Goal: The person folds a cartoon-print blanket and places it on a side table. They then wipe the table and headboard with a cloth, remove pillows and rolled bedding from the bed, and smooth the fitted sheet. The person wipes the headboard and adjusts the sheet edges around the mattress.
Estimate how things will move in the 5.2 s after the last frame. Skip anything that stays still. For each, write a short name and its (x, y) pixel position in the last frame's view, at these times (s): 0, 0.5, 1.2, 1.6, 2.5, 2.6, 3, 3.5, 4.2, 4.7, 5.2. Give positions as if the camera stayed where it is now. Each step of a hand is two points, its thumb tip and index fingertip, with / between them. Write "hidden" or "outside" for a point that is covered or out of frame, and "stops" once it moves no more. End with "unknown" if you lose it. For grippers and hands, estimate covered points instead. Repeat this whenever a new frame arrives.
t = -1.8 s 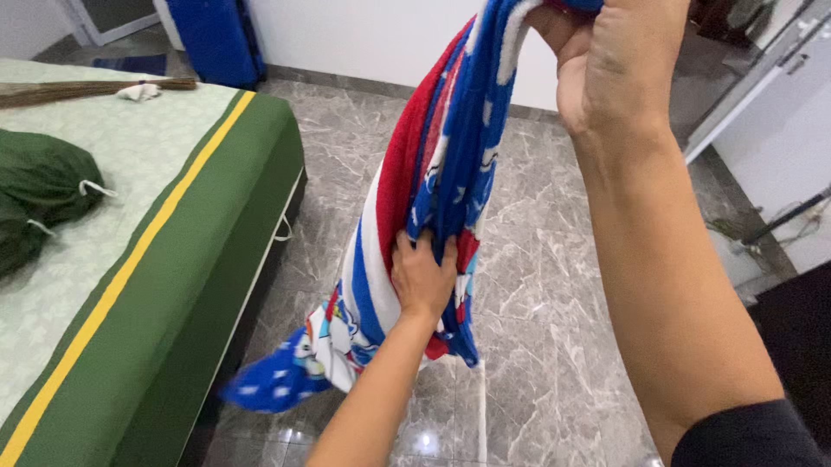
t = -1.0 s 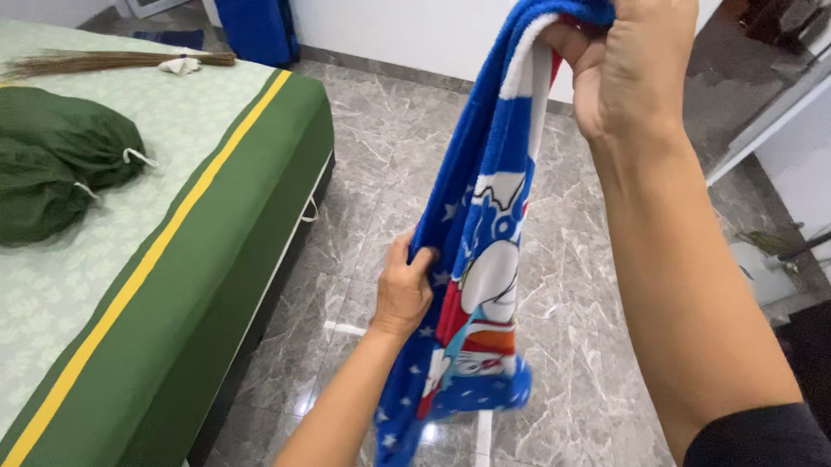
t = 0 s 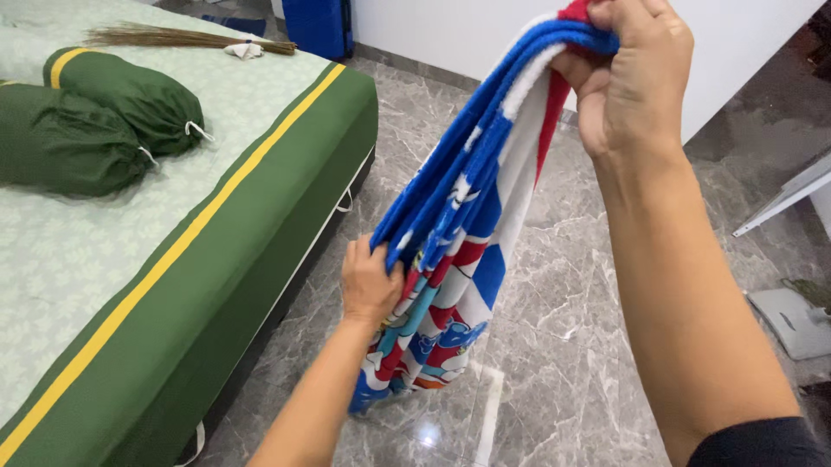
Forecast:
cartoon-print blanket: (454, 233) (464, 232) (463, 227) (463, 215) (384, 245) (376, 248) (137, 320) outside (98, 387) (32, 354) (66, 398)
left hand: (397, 262)/(389, 243) (402, 313)/(397, 307) (416, 337)/(415, 321) (459, 327)/(436, 311) (213, 272)/(182, 263) (217, 308)/(146, 275) outside outside outside outside outside
right hand: (604, 7)/(598, 3) outside/(585, 1) outside outside (550, 16)/outside (511, 26)/outside outside unknown

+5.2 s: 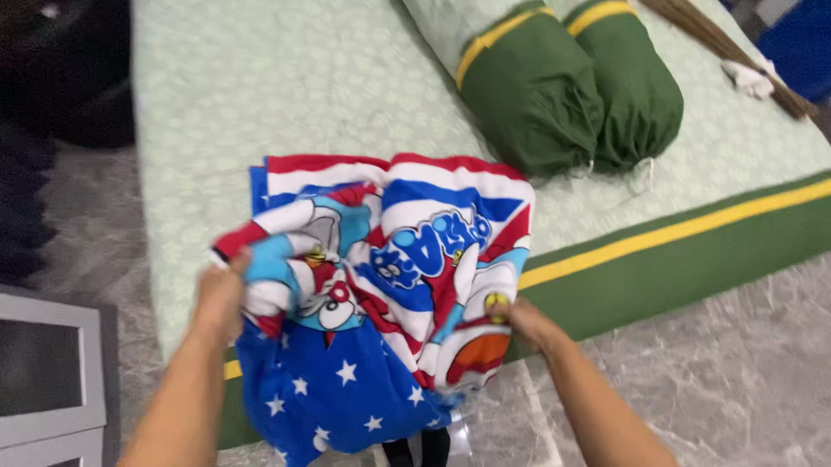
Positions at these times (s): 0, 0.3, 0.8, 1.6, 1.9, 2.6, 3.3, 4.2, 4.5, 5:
cartoon-print blanket: (370, 298) (299, 284) (105, 177) outside (199, 154) (289, 228) (226, 209) (212, 199) (221, 233) (205, 245)
left hand: (244, 249)/(246, 254) outside outside outside outside (330, 283)/(325, 247) (228, 283)/(225, 284) (322, 271)/(315, 245) (250, 339)/(266, 334) (176, 313)/(220, 314)
right hand: (492, 306)/(490, 303) (593, 111)/(574, 113) outside outside (547, 100)/(550, 94) (479, 214)/(485, 215) (276, 272)/(271, 241) (209, 187)/(222, 134) (168, 340)/(157, 290) (286, 292)/(316, 294)

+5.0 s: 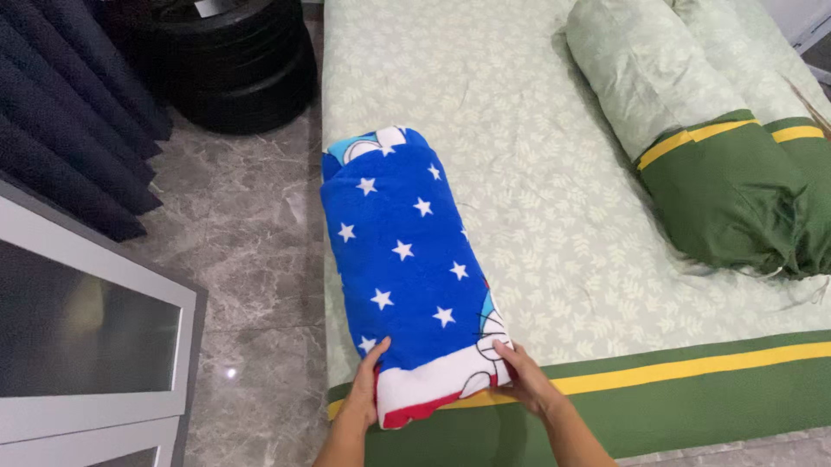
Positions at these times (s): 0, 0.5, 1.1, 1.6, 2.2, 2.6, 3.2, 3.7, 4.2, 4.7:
cartoon-print blanket: (409, 272) (432, 257) (202, 109) outside outside outside outside outside outside outside
white remote control: outside outside outside outside outside outside outside outside (280, 14) (274, 9)
left hand: (386, 337)/(408, 342) (419, 305)/(448, 312) (142, 240)/(241, 265) (65, 53)/(129, 53) outside outside outside outside/(135, 1) outside outside
right hand: (495, 340)/(494, 341) (502, 275)/(492, 268) (310, 62)/(306, 58) outside outside outside outside outside (273, 3)/outside (276, 9)/outside

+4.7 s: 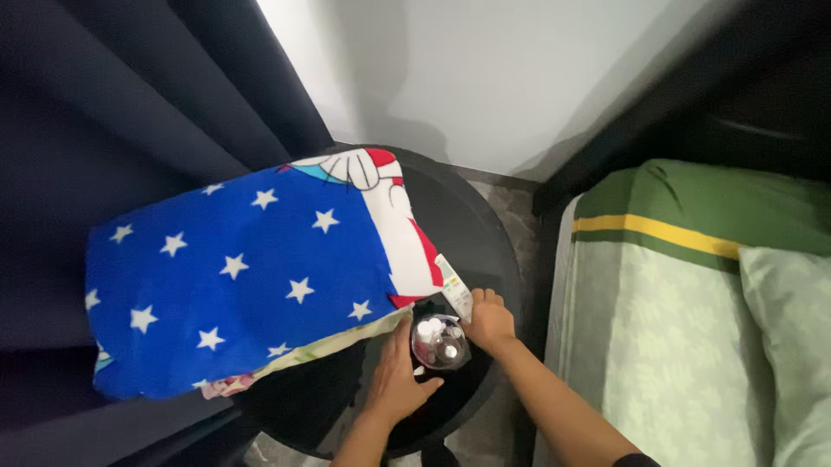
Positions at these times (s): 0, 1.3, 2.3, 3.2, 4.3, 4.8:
clear cup holding small bottles: (439, 342) (318, 383) (309, 399) (310, 383) outside outside
white remote control: (454, 289) (391, 368) (348, 408) (385, 362) outside outside
thin light-blue hair tie: hidden (401, 317) (332, 357) (339, 367) outside outside
left hand: (439, 383)/(405, 314) (342, 402)/(293, 364) (308, 381)/(306, 379) (314, 417)/(272, 394) outside outside
right hand: (460, 322)/(474, 297) (424, 383)/(416, 346) (328, 378)/(324, 379) (403, 377)/(402, 345) outside outside

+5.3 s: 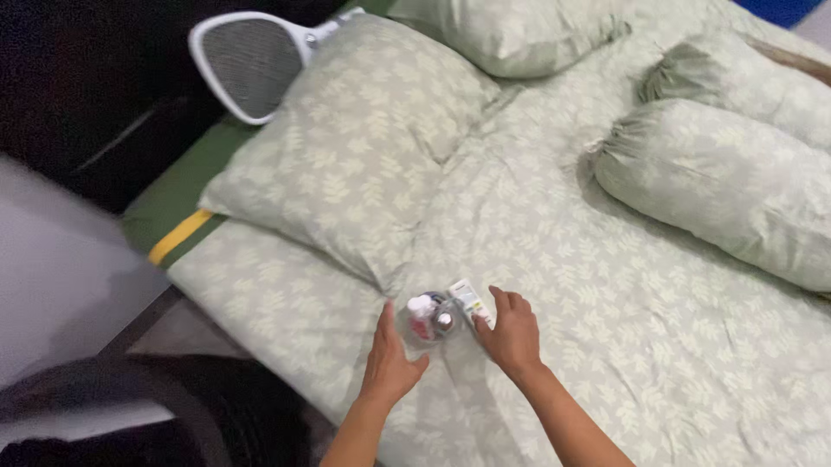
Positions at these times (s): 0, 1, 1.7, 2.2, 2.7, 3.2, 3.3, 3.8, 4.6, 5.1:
brown stick broom: (792, 60) (792, 60) (792, 60) (792, 60) (792, 60) (792, 60) (792, 60) (792, 60) (786, 89) outside
white cleaning cloth: hidden outside outside outside outside outside outside outside (815, 118) outside
left hand: (430, 356)/(388, 301) outside outside outside outside outside outside outside outside outside
right hand: (476, 320)/(492, 289) outside outside outside outside outside outside outside (814, 141)/(823, 110) outside

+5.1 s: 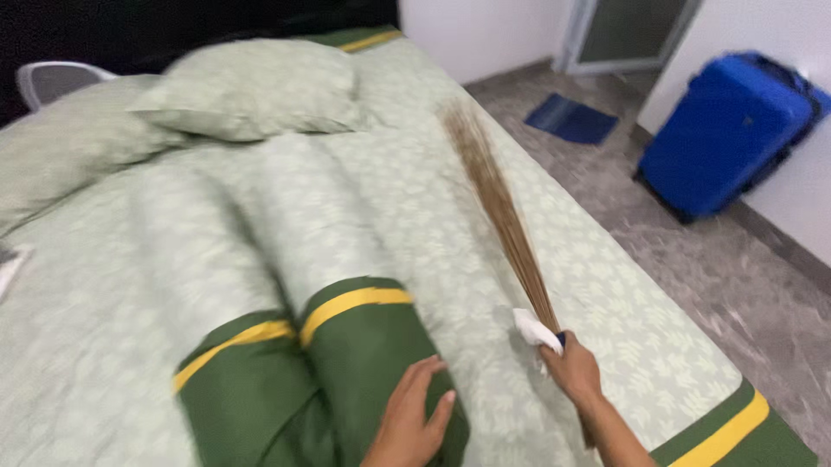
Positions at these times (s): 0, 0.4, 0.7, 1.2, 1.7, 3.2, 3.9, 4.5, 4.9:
brown stick broom: (517, 259) (250, 355) outside outside outside outside hidden hidden hidden
white cleaning cloth: (536, 332) (315, 461) outside outside outside outside outside outside outside
left hand: (447, 398)/(440, 366) outside outside outside outside outside outside outside outside
right hand: (539, 347)/(554, 341) outside outside outside outside outside outside outside outside

